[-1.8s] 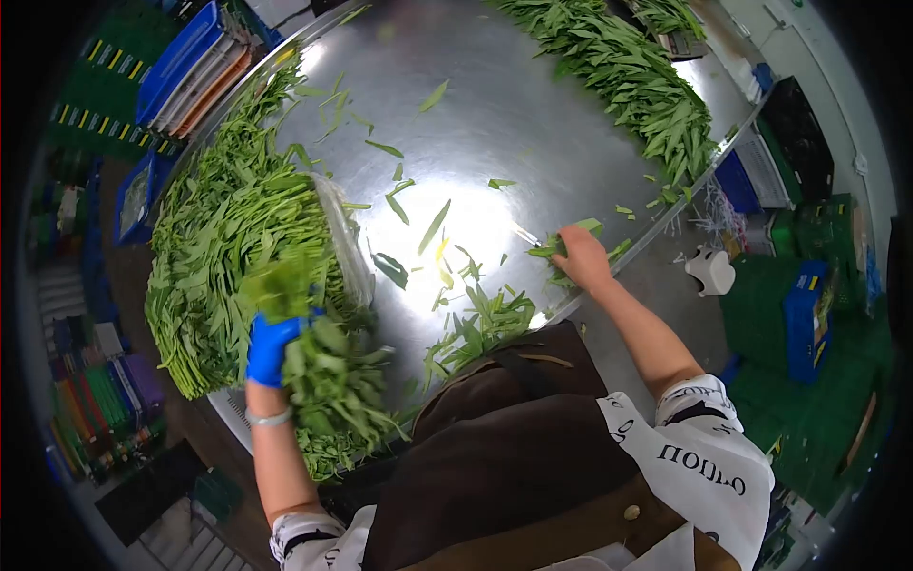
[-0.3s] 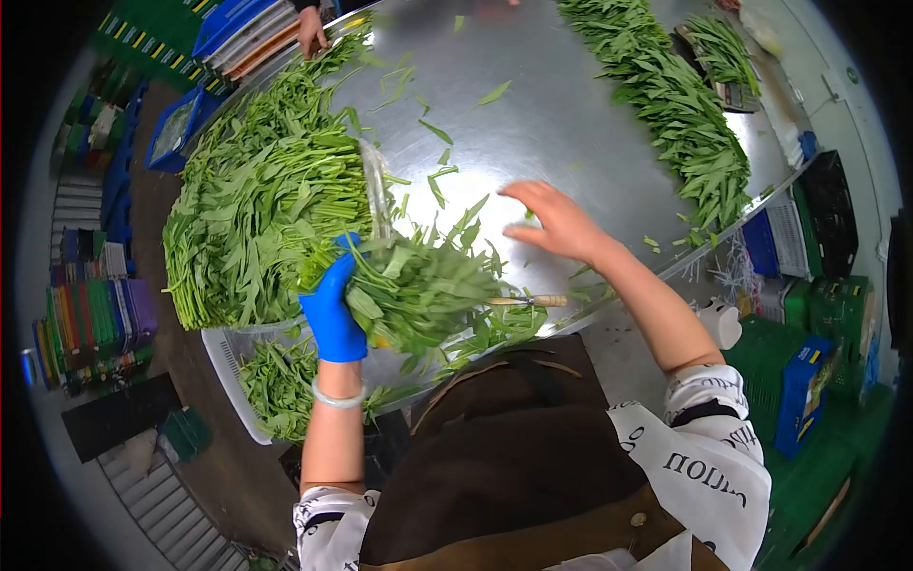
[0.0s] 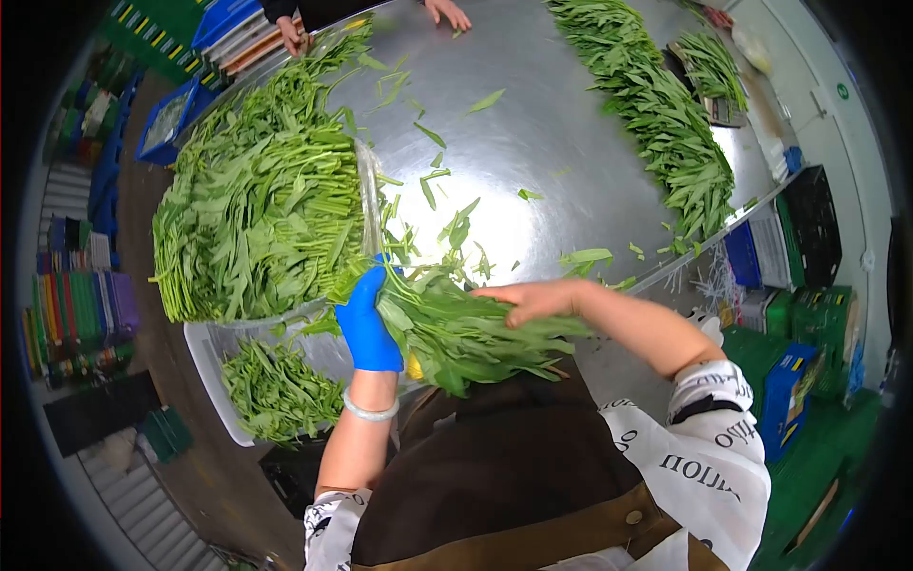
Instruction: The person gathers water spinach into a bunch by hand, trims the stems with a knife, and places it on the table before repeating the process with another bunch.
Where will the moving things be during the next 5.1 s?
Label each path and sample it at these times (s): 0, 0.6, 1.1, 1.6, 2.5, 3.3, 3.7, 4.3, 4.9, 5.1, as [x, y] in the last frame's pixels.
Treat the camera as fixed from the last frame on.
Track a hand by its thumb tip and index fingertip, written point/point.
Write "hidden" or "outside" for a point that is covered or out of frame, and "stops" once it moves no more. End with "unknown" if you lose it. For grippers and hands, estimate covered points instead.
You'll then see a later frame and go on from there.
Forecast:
bunch of water spinach: [456, 328] [443, 340] [470, 300] [455, 300] [459, 312] [482, 307] [478, 304] [500, 279] [489, 285] [492, 289]
left hand: [372, 273]/[379, 258] [371, 293]/[386, 273] [410, 308]/[400, 284] [381, 307]/[382, 289] [383, 295]/[379, 274] [376, 296]/[387, 276] [352, 276]/[351, 262] [426, 306]/[420, 279] [439, 315]/[451, 303] [456, 310]/[452, 303]
right hand: [496, 335]/[464, 295] [480, 391]/[455, 331] [508, 317]/[488, 274] [542, 318]/[491, 274] [538, 338]/[497, 288] [533, 345]/[518, 295] [530, 360]/[513, 311] [535, 320]/[525, 289] [528, 328]/[520, 285] [523, 336]/[512, 292]

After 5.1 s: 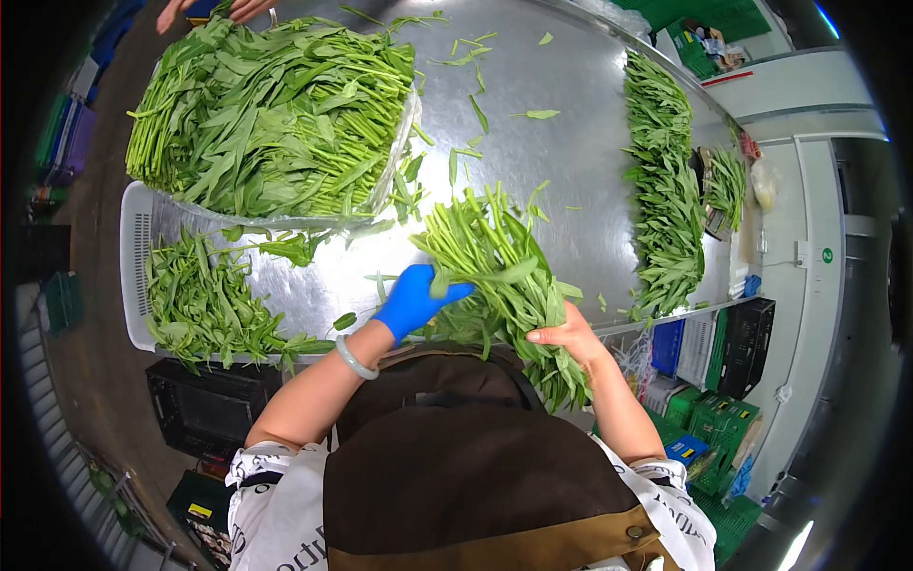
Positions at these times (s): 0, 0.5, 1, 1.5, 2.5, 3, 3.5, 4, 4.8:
bunch of water spinach: [511, 285] [527, 287] [514, 286] [518, 290] [533, 284] [527, 286] [481, 311] [490, 338] [479, 341]
left hand: [468, 291]/[460, 283] [322, 276]/[312, 243] [450, 279]/[452, 243] [382, 217]/[381, 205] [359, 186]/[372, 191] [377, 200]/[391, 202] [389, 212]/[407, 212] [450, 309]/[458, 285] [430, 275]/[450, 264]
right hand: [530, 339]/[524, 296] [553, 343]/[541, 307] [535, 339]/[522, 310] [541, 346]/[522, 313] [567, 348]/[533, 329] [563, 362]/[528, 329] [535, 370]/[517, 316] [538, 382]/[517, 330] [540, 380]/[511, 330]

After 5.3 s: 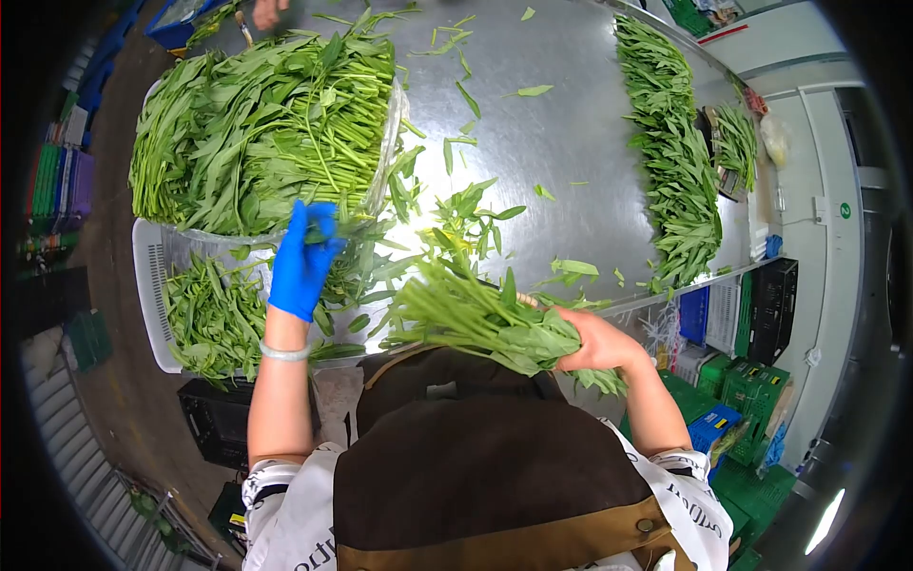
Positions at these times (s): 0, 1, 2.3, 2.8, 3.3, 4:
bunch of water spinach: [496, 325] [495, 300] [551, 277] [462, 259] [444, 269] [445, 221]
left hand: [308, 223]/[326, 212] [394, 260]/[403, 249] [390, 200]/[399, 209] [466, 251]/[471, 209] [465, 241]/[468, 213] [492, 282]/[504, 274]
right hand: [559, 369]/[535, 314] [534, 364]/[516, 302] [592, 331]/[554, 320] [482, 336]/[495, 267] [535, 246]/[564, 195] [509, 314]/[499, 263]

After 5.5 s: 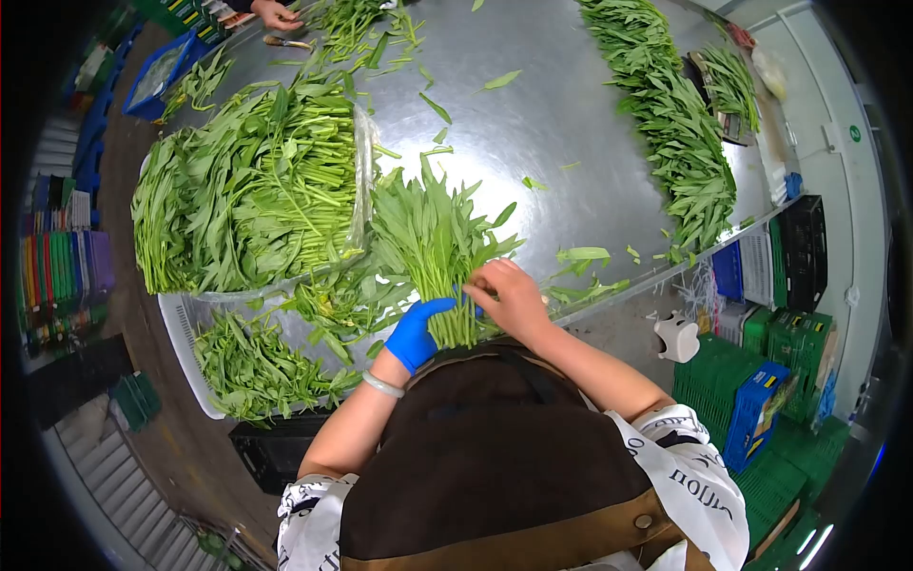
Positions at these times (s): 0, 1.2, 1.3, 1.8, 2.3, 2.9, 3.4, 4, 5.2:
bunch of water spinach: [435, 257] [440, 249] [441, 249] [466, 236] [453, 233] [453, 233] [478, 219] [467, 233] [467, 230]
left hand: [449, 305]/[464, 292] [434, 303]/[444, 292] [437, 305]/[443, 294] [421, 282]/[432, 266] [471, 279]/[467, 267] [467, 282]/[464, 275] [452, 276]/[457, 259] [452, 285]/[467, 279] [445, 270]/[455, 270]
right hand: [468, 292]/[480, 286] [478, 292]/[476, 294] [475, 296]/[474, 298] [530, 244]/[517, 250] [485, 273]/[467, 263] [501, 255]/[488, 255] [501, 266]/[506, 257] [484, 269]/[490, 265] [472, 277]/[488, 267]

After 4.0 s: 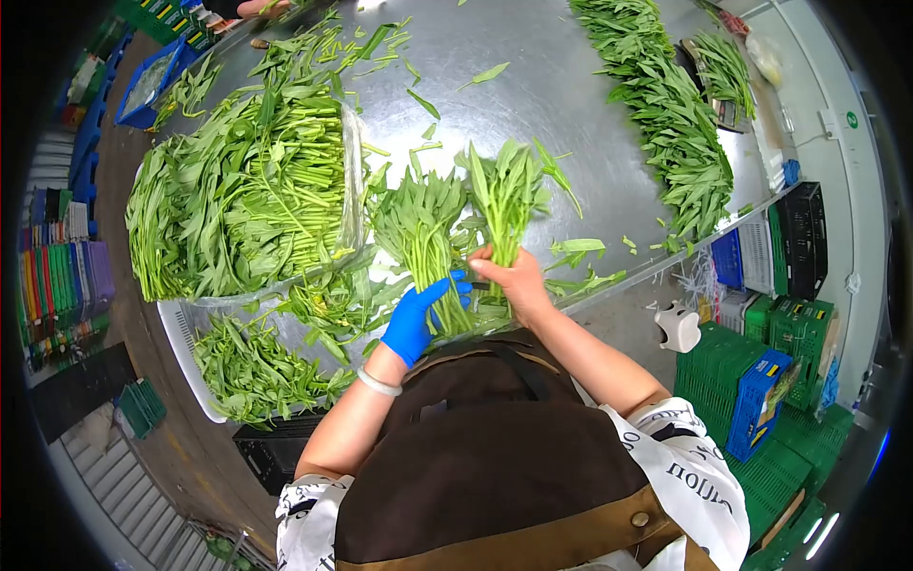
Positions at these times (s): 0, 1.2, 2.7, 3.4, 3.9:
bunch of water spinach: [456, 228] [456, 226] [448, 235] [448, 233] [481, 206]
left hand: [442, 282]/[458, 275] [435, 267]/[445, 266] [443, 280]/[447, 269] [435, 272]/[444, 265] [405, 275]/[412, 265]
right hand: [473, 265]/[480, 261] [462, 273]/[477, 263] [465, 282]/[459, 271] [461, 278]/[458, 257] [499, 262]/[491, 244]

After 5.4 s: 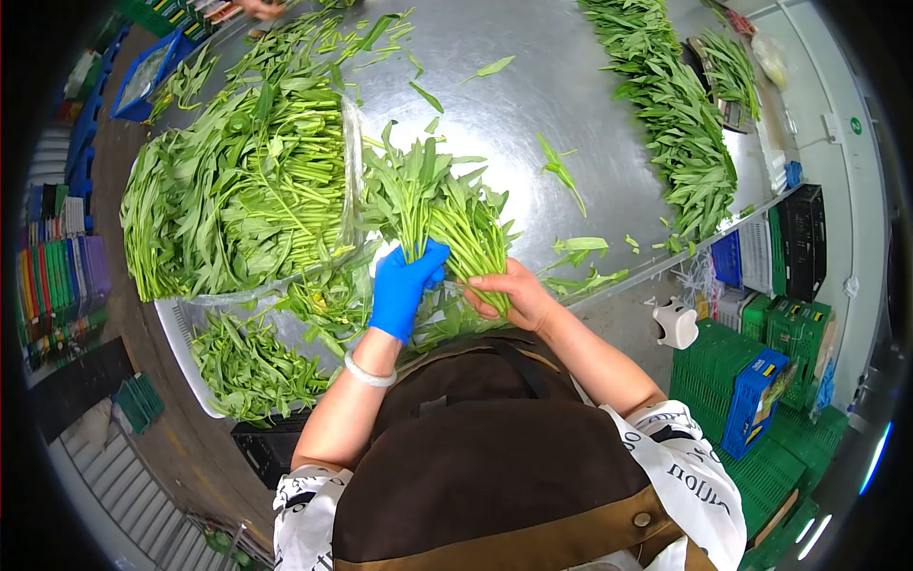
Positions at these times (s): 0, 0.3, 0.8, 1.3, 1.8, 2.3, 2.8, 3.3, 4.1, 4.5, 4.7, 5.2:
bunch of water spinach: [442, 221] [444, 220] [456, 232] [443, 194] [432, 239] [414, 232] [510, 230] [542, 212] [514, 221] [501, 229] [499, 233] [525, 226]
left hand: [441, 249]/[441, 254] [441, 247]/[441, 250] [449, 264]/[467, 275] [440, 262]/[453, 261] [472, 291]/[481, 261] [445, 275]/[450, 251] [453, 285]/[449, 272] [477, 288]/[482, 248] [532, 224]/[536, 195] [470, 192]/[468, 186] [398, 161]/[401, 154] [532, 303]/[550, 250]
right hand: [476, 281]/[466, 279] [479, 277]/[470, 277] [456, 300]/[462, 297] [457, 293]/[456, 281] [451, 314]/[440, 285] [458, 293]/[473, 260] [464, 283]/[435, 269] [506, 266]/[474, 257] [486, 295]/[476, 271] [487, 297]/[479, 293] [495, 295]/[485, 305] [510, 289]/[496, 288]

